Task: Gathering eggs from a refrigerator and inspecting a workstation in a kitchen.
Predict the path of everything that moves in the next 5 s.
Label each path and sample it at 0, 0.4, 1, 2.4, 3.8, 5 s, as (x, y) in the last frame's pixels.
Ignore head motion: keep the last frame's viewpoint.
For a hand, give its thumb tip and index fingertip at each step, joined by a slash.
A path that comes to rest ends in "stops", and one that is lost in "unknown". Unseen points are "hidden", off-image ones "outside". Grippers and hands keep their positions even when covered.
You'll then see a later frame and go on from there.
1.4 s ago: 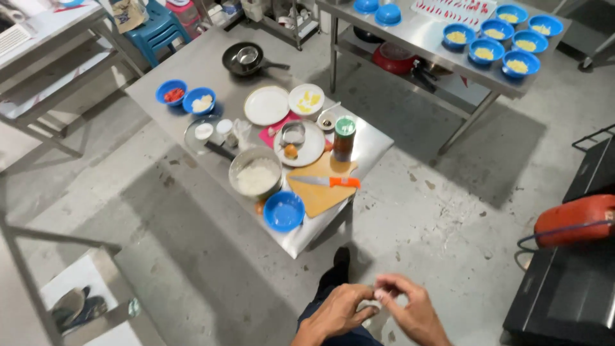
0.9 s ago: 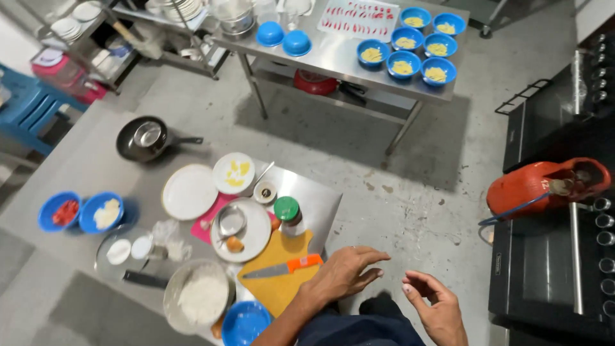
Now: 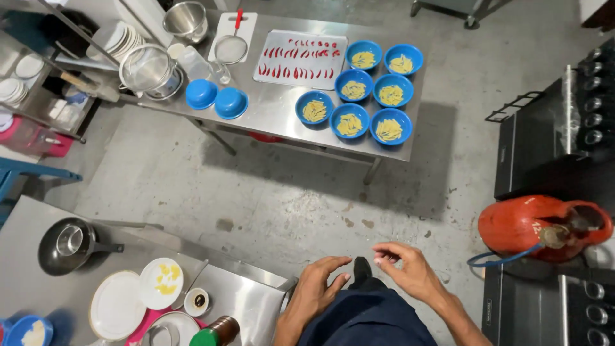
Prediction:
left hand: (347, 279)/(348, 262) (346, 236)/(348, 224) (260, 172)/(254, 174) (262, 253)/(259, 247) outside outside
right hand: (376, 262)/(373, 250) (358, 226)/(356, 216) (317, 187)/(314, 196) (284, 237)/(273, 242) (270, 310)/(262, 314) outside

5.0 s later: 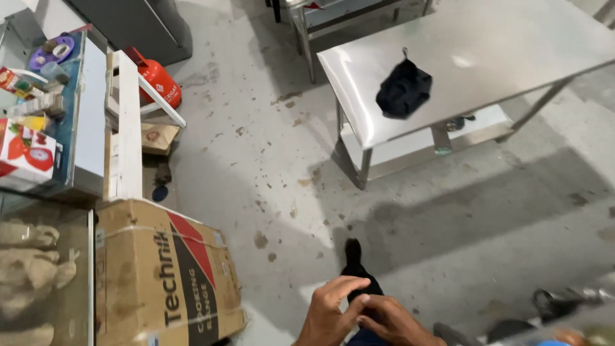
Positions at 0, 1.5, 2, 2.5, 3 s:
left hand: (366, 293)/(364, 280) outside outside outside outside
right hand: (361, 318)/(361, 301) (238, 12)/(240, 12) outside outside outside

